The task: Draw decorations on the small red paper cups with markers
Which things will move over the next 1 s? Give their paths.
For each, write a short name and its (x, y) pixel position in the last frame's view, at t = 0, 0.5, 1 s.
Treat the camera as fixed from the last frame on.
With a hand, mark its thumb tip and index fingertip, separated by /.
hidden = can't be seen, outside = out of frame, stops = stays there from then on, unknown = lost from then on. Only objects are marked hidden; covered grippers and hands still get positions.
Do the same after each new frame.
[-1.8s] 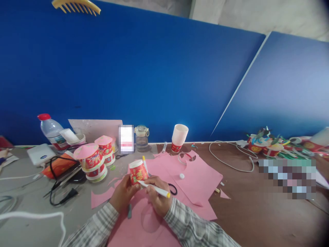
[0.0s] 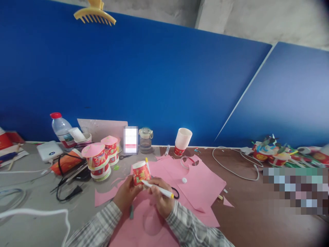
white marker with yellow end: (158, 189) (162, 196) (160, 187)
right hand: (153, 185)/(148, 184) (155, 191)/(150, 182) (155, 184)/(155, 173)

